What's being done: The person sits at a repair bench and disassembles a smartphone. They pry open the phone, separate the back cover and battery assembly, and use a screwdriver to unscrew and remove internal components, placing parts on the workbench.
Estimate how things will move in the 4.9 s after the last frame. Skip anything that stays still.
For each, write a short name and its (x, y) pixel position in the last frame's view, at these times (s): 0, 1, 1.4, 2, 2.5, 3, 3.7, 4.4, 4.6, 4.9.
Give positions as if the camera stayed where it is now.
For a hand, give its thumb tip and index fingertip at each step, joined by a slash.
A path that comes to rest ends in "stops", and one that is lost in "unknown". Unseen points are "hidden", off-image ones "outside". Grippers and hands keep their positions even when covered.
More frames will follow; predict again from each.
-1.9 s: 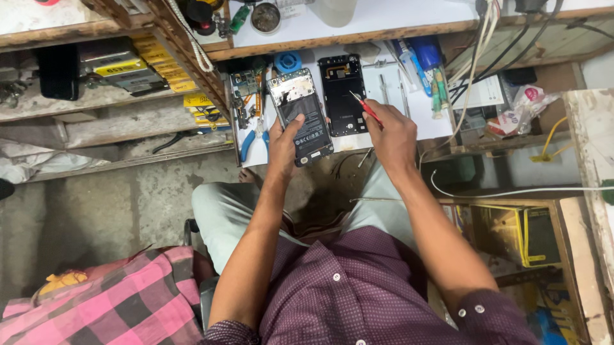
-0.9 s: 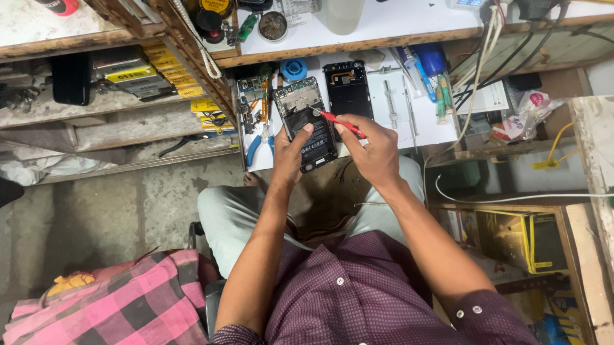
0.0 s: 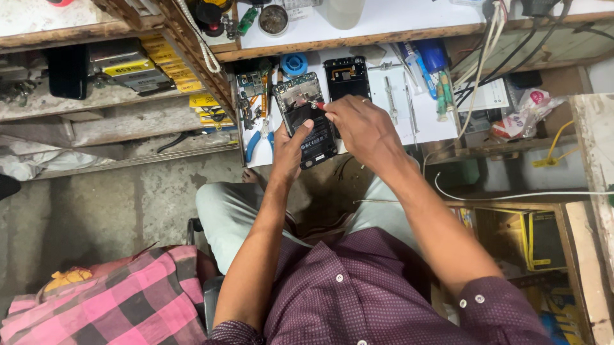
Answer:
red precision screwdriver: (324, 107) (327, 103) (328, 102) (332, 102) (326, 104) (327, 102) (325, 104) (330, 103) (332, 102) (342, 101)
right hand: (332, 116)/(328, 107) (321, 103)/(331, 99) (326, 106)/(327, 91) (328, 107)/(330, 89) (330, 106)/(327, 95) (328, 107)/(325, 97) (328, 108)/(328, 95) (331, 107)/(326, 98) (330, 106)/(327, 96) (340, 106)/(335, 97)

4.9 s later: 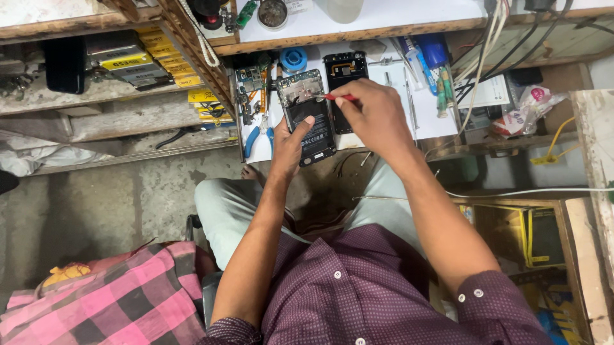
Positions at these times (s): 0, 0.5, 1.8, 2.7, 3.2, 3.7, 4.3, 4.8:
red precision screwdriver: (342, 97) (372, 104) (372, 132) (356, 105) (337, 111) (333, 112) (332, 109) (314, 105)
left hand: (311, 116)/(311, 104) (312, 117)/(313, 104) (311, 117)/(311, 104) (310, 114)/(313, 103) (296, 107)/(308, 105) (297, 107)/(309, 105) (300, 107)/(310, 102) (312, 110)/(316, 105)
right hand: (339, 101)/(335, 92) (367, 108)/(377, 96) (373, 144)/(357, 101) (359, 105)/(356, 99) (338, 115)/(337, 106) (332, 114)/(333, 105) (331, 110)/(331, 103) (318, 108)/(318, 101)

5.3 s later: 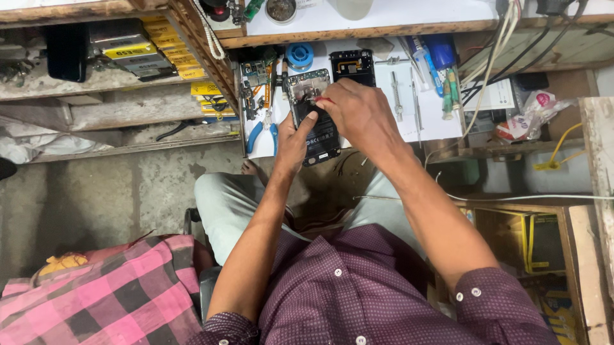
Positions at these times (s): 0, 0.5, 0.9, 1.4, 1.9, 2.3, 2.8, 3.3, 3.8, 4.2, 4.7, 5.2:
red precision screwdriver: (322, 100) (324, 99) (331, 99) (331, 99) (333, 100) (333, 99) (331, 101) (333, 101) (337, 100) (336, 100) (339, 103) (359, 106)
right hand: (319, 102)/(328, 101) (320, 105)/(324, 93) (323, 103)/(329, 87) (324, 104)/(329, 87) (327, 104)/(328, 84) (330, 104)/(327, 88) (330, 104)/(326, 90) (329, 103)/(329, 87) (333, 105)/(330, 93) (334, 106)/(329, 93) (337, 107)/(329, 95) (359, 111)/(356, 99)

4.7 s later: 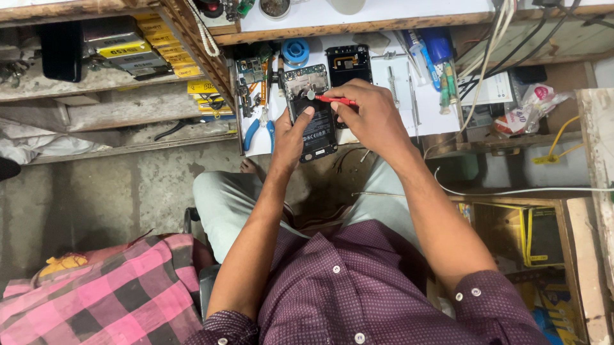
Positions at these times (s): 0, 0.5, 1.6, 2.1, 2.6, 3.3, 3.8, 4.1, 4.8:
red precision screwdriver: (336, 100) (356, 102) (378, 104) (376, 116) (375, 119) (378, 106) (324, 120) (318, 114) (320, 113)
right hand: (333, 103)/(326, 91) (356, 107)/(352, 95) (369, 110)/(372, 85) (370, 126)/(364, 90) (369, 128)/(354, 97) (376, 114)/(378, 84) (320, 123)/(319, 109) (315, 117)/(313, 103) (317, 116)/(315, 104)

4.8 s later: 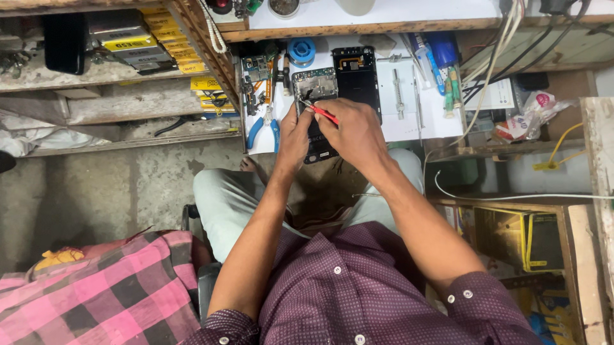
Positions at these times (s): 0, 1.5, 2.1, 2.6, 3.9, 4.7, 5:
red precision screwdriver: (323, 113) (317, 104) (316, 104) (317, 105) (324, 108) (386, 120) (383, 115)
right hand: (321, 116)/(319, 103) (315, 111)/(325, 99) (313, 111)/(325, 99) (313, 111)/(324, 97) (318, 111)/(326, 106) (371, 117)/(375, 97) (369, 115)/(362, 97)

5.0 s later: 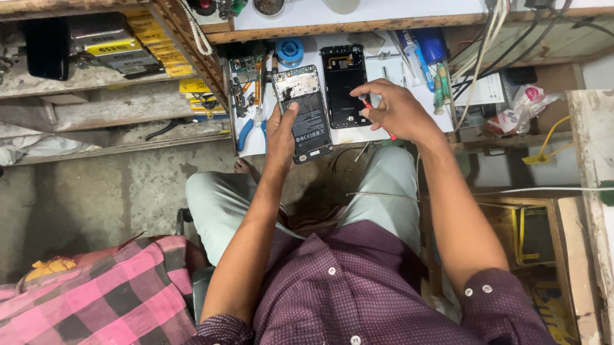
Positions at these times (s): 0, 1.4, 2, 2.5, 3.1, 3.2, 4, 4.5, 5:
opened smartphone with exposed battery: (303, 113) (300, 119) (301, 121) (301, 120) (302, 121) stops
red precision screwdriver: (374, 113) (348, 112) (341, 105) (340, 103) (339, 103) (341, 101) (331, 93) stops
left hand: (294, 100)/(301, 89) (304, 115)/(305, 101) (306, 115)/(306, 102) (307, 115)/(306, 102) (308, 115)/(307, 102) (308, 115)/(308, 101) (313, 118)/(313, 108) stops
right hand: (361, 113)/(353, 95) (341, 115)/(344, 102) (335, 103)/(337, 95) (334, 102)/(336, 92) (332, 101)/(335, 95) (332, 98)/(334, 94) (337, 97)/(343, 98) (338, 97)/(342, 89) (338, 99)/(343, 86)

